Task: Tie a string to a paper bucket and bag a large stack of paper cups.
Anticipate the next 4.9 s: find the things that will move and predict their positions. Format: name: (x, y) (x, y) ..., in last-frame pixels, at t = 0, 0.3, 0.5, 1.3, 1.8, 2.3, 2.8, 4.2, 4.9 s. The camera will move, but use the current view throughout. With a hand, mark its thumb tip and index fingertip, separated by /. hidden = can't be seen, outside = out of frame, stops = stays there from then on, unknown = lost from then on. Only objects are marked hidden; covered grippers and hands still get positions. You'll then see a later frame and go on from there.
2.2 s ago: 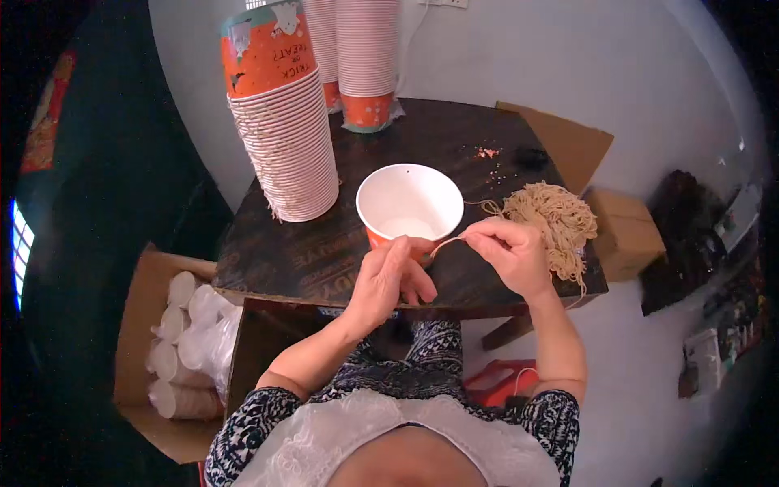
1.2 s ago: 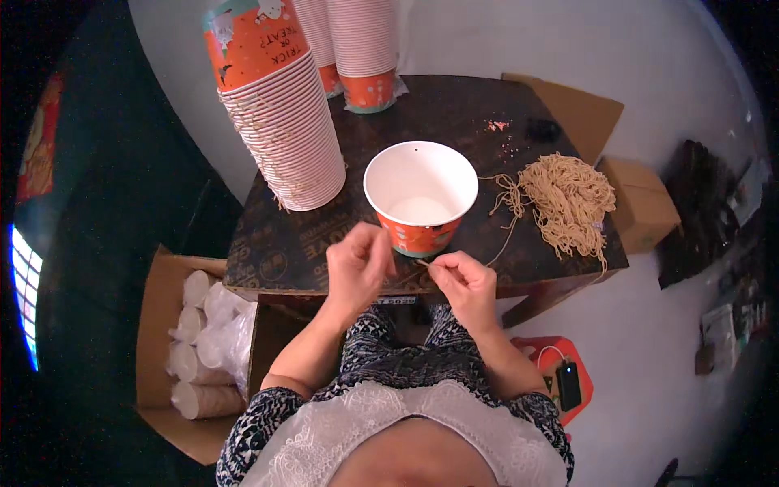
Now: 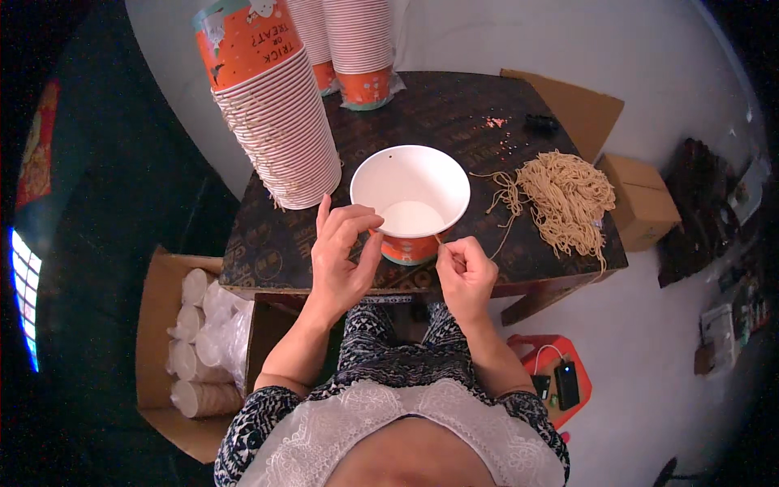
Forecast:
piece of twine: (439, 240) (439, 239) (438, 238) (441, 231) (446, 235) (457, 207) (458, 205) (455, 214) (445, 198)
left hand: (374, 236)/(376, 222) (378, 225)/(384, 214) (402, 209)/(415, 193) (433, 224)/(426, 225) (447, 229)/(442, 234) (452, 233)/(448, 238) (451, 224)/(450, 224) (448, 222)/(445, 216) (440, 212)/(430, 205)
right hand: (442, 246)/(447, 255) (440, 246)/(446, 252) (438, 240)/(443, 249) (446, 242)/(446, 245) (445, 239)/(443, 244) (465, 201)/(459, 198) (474, 218)/(467, 206) (464, 220)/(459, 209) (457, 209)/(450, 196)

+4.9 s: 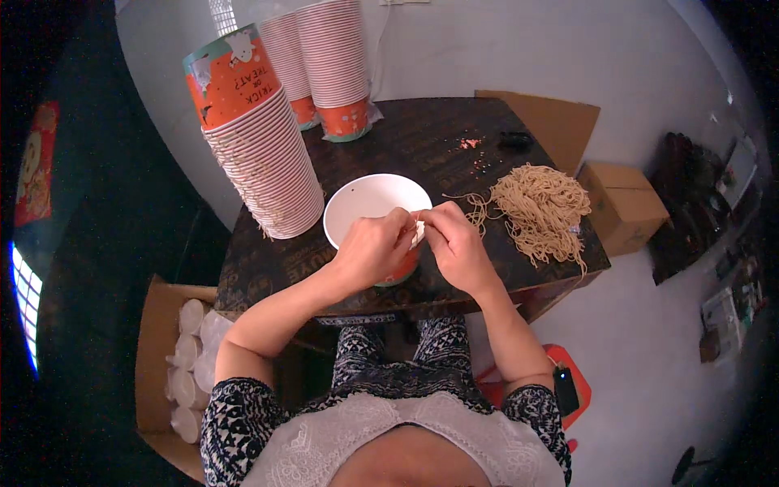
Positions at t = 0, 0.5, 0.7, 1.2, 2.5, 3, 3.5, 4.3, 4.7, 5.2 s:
orange paper bucket: (377, 224) (383, 228) (381, 225) (385, 226) (382, 227) (370, 224) (340, 232) (371, 232) (365, 225) (378, 238)
piece of twine: (416, 219) (421, 229) (417, 237) (420, 239) (430, 246) (426, 244) (412, 204) (457, 264) (425, 208) (389, 187)
left hand: (412, 233)/(403, 227) (406, 231)/(402, 234) (402, 224)/(398, 228) (404, 235)/(407, 229) (412, 241)/(409, 237) (390, 232)/(386, 230) (316, 218)/(313, 216) (313, 260)/(327, 237) (378, 292)/(371, 263) (351, 287)/(346, 262)
right hand: (427, 228)/(421, 217) (431, 248)/(434, 245) (429, 262)/(428, 259) (433, 239)/(431, 241) (445, 246)/(441, 240) (455, 253)/(454, 251) (504, 197)/(502, 196) (575, 227)/(560, 224) (402, 249)/(395, 236) (442, 211)/(433, 212)

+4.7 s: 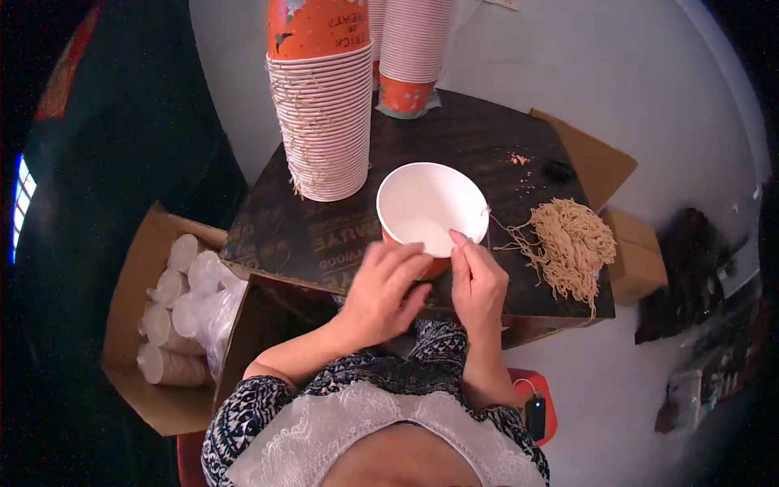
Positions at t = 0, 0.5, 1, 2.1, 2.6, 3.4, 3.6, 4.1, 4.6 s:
orange paper bucket: (431, 217) (435, 232) (432, 218) stops
piece of twine: (491, 217) (452, 182) (495, 218) (472, 265) (466, 261) (463, 259) (445, 253) (462, 257) (479, 239)
left hand: (419, 287)/(427, 258) (390, 274)/(397, 249) (431, 281)/(434, 268) (447, 294)/(439, 305) (403, 258)/(409, 283) (408, 220)/(409, 225) (439, 219)/(447, 213) (446, 254)/(445, 254) (445, 242)/(440, 241)
right hand: (455, 251)/(452, 235) (498, 223)/(488, 221) (532, 255)/(511, 237) (456, 297)/(459, 295) (455, 277)/(459, 281) (450, 265)/(455, 271) (450, 260)/(452, 267) (449, 264)/(453, 270) (512, 220)/(517, 216)

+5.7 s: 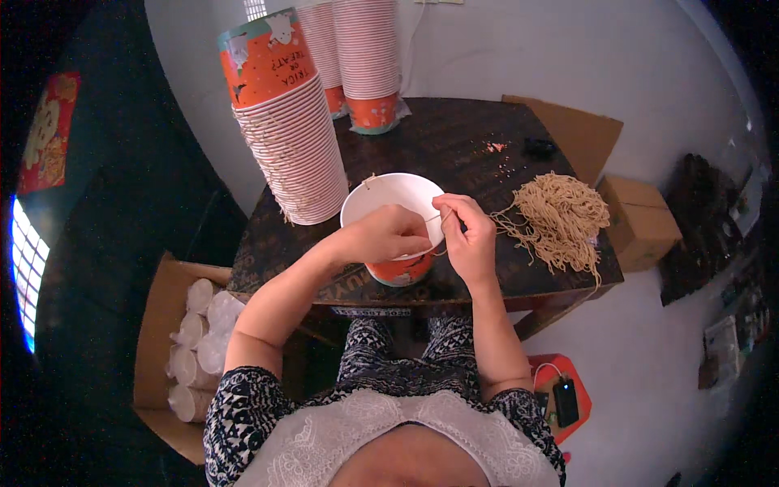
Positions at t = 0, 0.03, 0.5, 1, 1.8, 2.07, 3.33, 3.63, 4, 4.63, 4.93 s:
piece of twine: (435, 218) (435, 218) (436, 218) (433, 217) (438, 236) (433, 242) (429, 239) (426, 246) (424, 239) (422, 241) (423, 235)
left hand: (422, 244)/(420, 244) (424, 247)/(422, 246) (422, 234)/(419, 242) (430, 245)/(429, 244) (431, 245)/(428, 242) (427, 245)/(424, 242) (424, 232)/(418, 230) (417, 221)/(412, 225) (419, 227)/(417, 225) (418, 226)/(414, 224) (414, 241)/(408, 238)
right hand: (445, 209)/(440, 202) (444, 209)/(440, 202) (445, 212)/(439, 204) (440, 202)/(429, 193) (442, 239)/(445, 232) (439, 249)/(444, 243) (441, 240)/(442, 238) (443, 261)/(441, 261) (432, 247)/(434, 243) (428, 246)/(427, 243) (436, 243)/(436, 239)

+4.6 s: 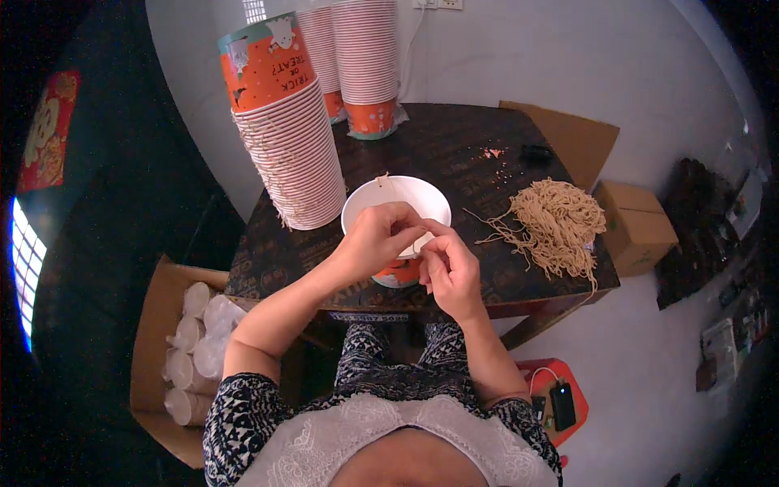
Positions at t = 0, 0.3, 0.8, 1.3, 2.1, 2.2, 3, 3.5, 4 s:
orange paper bucket: (397, 229) (399, 228) (396, 233) (397, 234) (395, 234) (399, 235) (389, 215) (294, 247) (167, 63)
piece of twine: (420, 247) (421, 241) (422, 249) (424, 252) (435, 255) (443, 253) (429, 218) (342, 243) hidden
left hand: (416, 232)/(412, 230) (412, 247)/(407, 244) (409, 265)/(410, 259) (408, 255)/(410, 249) (410, 264)/(411, 261) (407, 263)/(407, 261) (344, 268)/(306, 239) (285, 305)/(223, 272) (182, 92)/(130, 45)
right hand: (427, 252)/(425, 249) (434, 249)/(434, 245) (429, 256)/(432, 252) (431, 262)/(432, 262) (444, 260)/(446, 259) (453, 255)/(455, 255) (416, 276)/(414, 268) (340, 308)/(336, 298) (375, 278)/(376, 271)

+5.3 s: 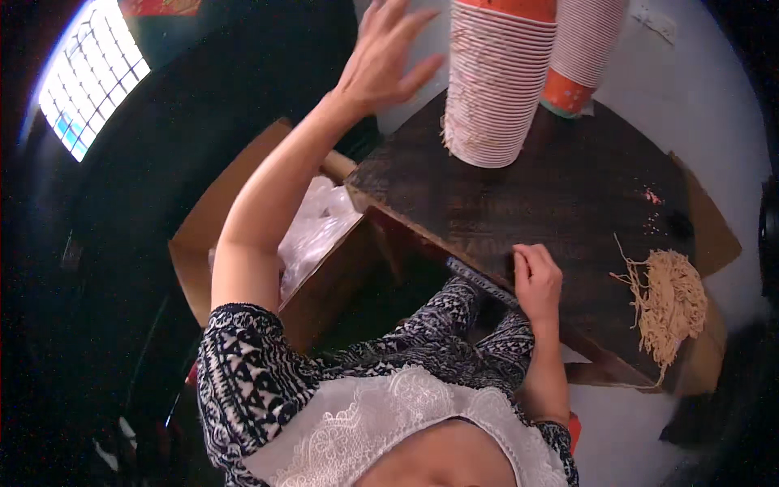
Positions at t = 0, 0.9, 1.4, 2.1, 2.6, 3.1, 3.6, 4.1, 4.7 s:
orange paper bucket: (509, 7) (509, 7) (509, 7) (509, 7) (509, 7) (509, 7) outside outside (563, 15)
tall stack of paper buckets with strings: (497, 73) (497, 73) (497, 73) (497, 73) (497, 73) (497, 73) (493, 63) (500, 76) (546, 104)
clear plastic bag: (314, 229) (325, 212) (474, 188) (597, 155) (520, 181) (443, 169) (447, 153) (441, 159) (453, 182)
left hand: (441, 54)/(439, 12) (324, 183)/(323, 175) (525, 115)/(554, 77) (562, 183)/(585, 89) (586, 176)/(590, 138) (450, 133)/(454, 108) (442, 78)/(452, 82) (480, 113)/(485, 112) (467, 153)/(471, 147)
right hand: (519, 255)/(518, 249) (513, 253)/(515, 249) (504, 245)/(531, 181) (618, 167)/(631, 144) (610, 139)/(582, 125) (479, 193)/(507, 119) (426, 178)/(428, 175) (446, 197)/(441, 196) (477, 196)/(470, 200)

